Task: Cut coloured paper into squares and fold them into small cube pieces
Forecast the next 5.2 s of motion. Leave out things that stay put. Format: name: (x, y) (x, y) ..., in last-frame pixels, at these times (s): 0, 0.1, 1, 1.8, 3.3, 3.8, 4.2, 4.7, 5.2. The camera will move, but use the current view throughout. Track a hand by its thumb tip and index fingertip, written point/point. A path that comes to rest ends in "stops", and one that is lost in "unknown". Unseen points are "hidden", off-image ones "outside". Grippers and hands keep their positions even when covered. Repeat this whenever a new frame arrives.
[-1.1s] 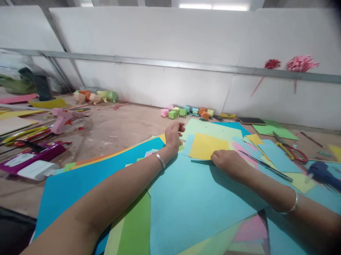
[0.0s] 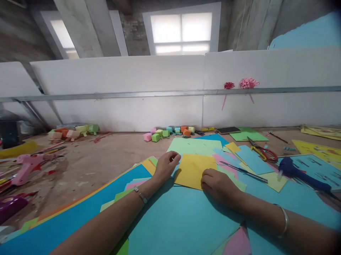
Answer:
yellow paper sheet (top one, creased diagonally): (196, 171) (195, 171) (196, 165) (199, 164) (194, 186) (193, 179) (197, 174) (200, 173) (203, 179)
stack of flat yellow paper squares: (196, 172) (195, 172) (197, 167) (200, 166) (219, 174) (205, 164) stops
left hand: (179, 155)/(179, 159) (178, 155)/(179, 159) (179, 162)/(181, 153) (188, 163)/(183, 153) (188, 174)/(196, 167) (184, 172)/(191, 154) (189, 184)/(201, 167) (199, 169)/(198, 171) (201, 176)/(201, 179)
right hand: (202, 183)/(204, 186) (200, 191)/(201, 187) (206, 177)/(201, 181) (204, 176)/(204, 167) (202, 217)/(195, 220) (209, 178)/(200, 182) (208, 167)/(210, 173) (208, 167)/(212, 171) (207, 166)/(207, 171)

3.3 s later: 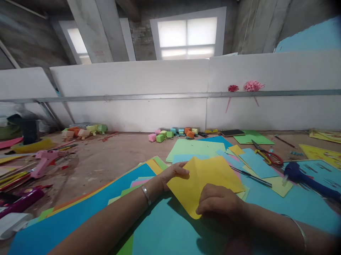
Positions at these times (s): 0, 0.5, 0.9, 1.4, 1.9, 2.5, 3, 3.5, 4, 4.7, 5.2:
yellow paper sheet (top one, creased diagonally): (196, 186) (195, 179) (200, 175) (202, 173) (206, 179) (213, 183) (218, 173) (217, 172) (215, 182) (213, 185) (220, 188)
stack of flat yellow paper squares: (221, 175) (207, 165) stops
left hand: (191, 174)/(199, 168) (187, 172)/(194, 155) (192, 184)/(203, 167) (201, 169)/(200, 171) (204, 177)/(204, 179) (206, 180)/(205, 187) (202, 175)/(200, 179) (200, 170)/(198, 181) (197, 184)/(193, 194) (194, 191)/(185, 196) (214, 182)/(215, 187)
right hand: (203, 214)/(197, 217) (211, 178)/(203, 182) (210, 168)/(213, 174) (211, 168)/(215, 172) (210, 166)/(209, 171) (214, 164)/(213, 170) (222, 152)/(221, 158) (223, 152)/(222, 157) (216, 165)/(218, 169) (215, 169)/(217, 173) (216, 169)/(217, 173)

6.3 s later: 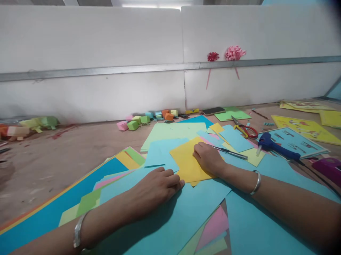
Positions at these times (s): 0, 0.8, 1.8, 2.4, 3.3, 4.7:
yellow paper sheet (top one, creased diagonally): (195, 170) (198, 171) (209, 167) (210, 169) (208, 168) (200, 165)
left hand: (181, 189)/(177, 190) (195, 173)/(197, 175) (194, 177)/(207, 173) (194, 176)/(207, 175) (194, 177)/(208, 174) (189, 162)/(185, 168)
right hand: (195, 152)/(196, 155) (196, 152)/(196, 155) (217, 204)/(206, 181) (230, 201)/(225, 198) (255, 196)/(232, 172) (212, 163)/(210, 160)

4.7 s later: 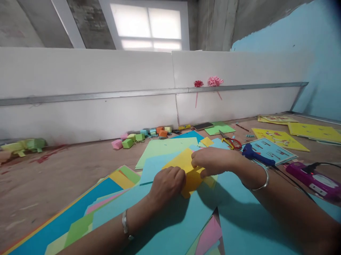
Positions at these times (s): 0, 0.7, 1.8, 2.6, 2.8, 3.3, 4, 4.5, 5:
yellow paper sheet (top one, creased diagonally): (193, 177) (192, 167) (196, 153) (176, 151) (179, 155) (186, 155) (186, 149) (182, 161) (168, 170)
left hand: (182, 175)/(180, 181) (182, 164)/(181, 168) (181, 170)/(182, 156) (169, 153)/(171, 153) (169, 152)/(171, 155) (163, 151)/(167, 154) (166, 150)/(168, 154) (175, 163)/(180, 163) (165, 149)/(164, 155)
right hand: (203, 174)/(201, 171) (194, 141)/(195, 146) (196, 150)/(194, 153) (187, 154)/(194, 155) (186, 155)/(187, 155) (187, 148)/(191, 150) (184, 144)/(189, 146) (177, 147)/(179, 149) (168, 163)/(177, 164)

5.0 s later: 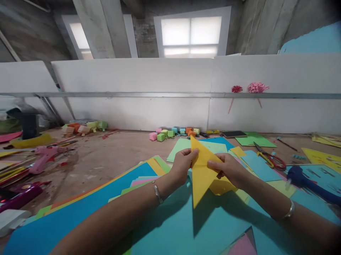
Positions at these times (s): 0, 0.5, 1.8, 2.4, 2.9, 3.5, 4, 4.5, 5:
yellow paper sheet (top one, creased diagonally): (202, 170) (200, 178) (201, 179) (199, 176) (204, 179) (205, 180) (196, 168) stops
scissors with red and yellow handles: (269, 157) (269, 157) (264, 154) (264, 140) (234, 163) (231, 168) (234, 175) stops
left hand: (202, 149)/(199, 155) (195, 150)/(193, 155) (205, 163)/(204, 163) (203, 161)/(203, 160) (208, 161)/(206, 161) (215, 169)/(213, 166) (204, 158)/(200, 154) stops
right hand: (204, 163)/(210, 167) (203, 174)/(210, 179) (260, 157)/(262, 154) (252, 146)/(254, 138) (220, 165)/(222, 160) (223, 174)/(219, 161) (223, 176)/(219, 168) (222, 179)/(217, 170) (223, 179)/(219, 176)

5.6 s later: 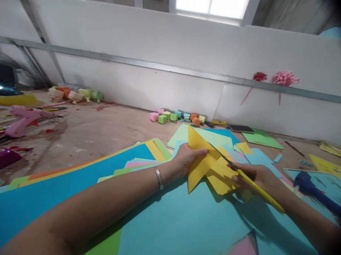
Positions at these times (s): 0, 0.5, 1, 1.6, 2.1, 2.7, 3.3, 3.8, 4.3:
yellow paper sheet (top one, creased diagonally): (200, 157) (200, 158) (200, 158) (199, 159) (206, 164) (208, 170) stops
scissors with red and yellow handles: (242, 175) (242, 175) (242, 175) (247, 184) (240, 179) (239, 182) stops
left hand: (212, 151)/(207, 146) (212, 151)/(207, 147) (212, 152)/(207, 147) (215, 154)/(209, 149) (221, 160)/(216, 153) (225, 166)/(221, 159) stops
right hand: (230, 177)/(224, 166) (230, 177)/(226, 167) (231, 177)/(225, 168) (236, 182)/(227, 162) (229, 179)/(226, 168) (227, 181)/(227, 174) (226, 181)/(227, 176) (227, 181)/(226, 177) (228, 181)/(226, 178)

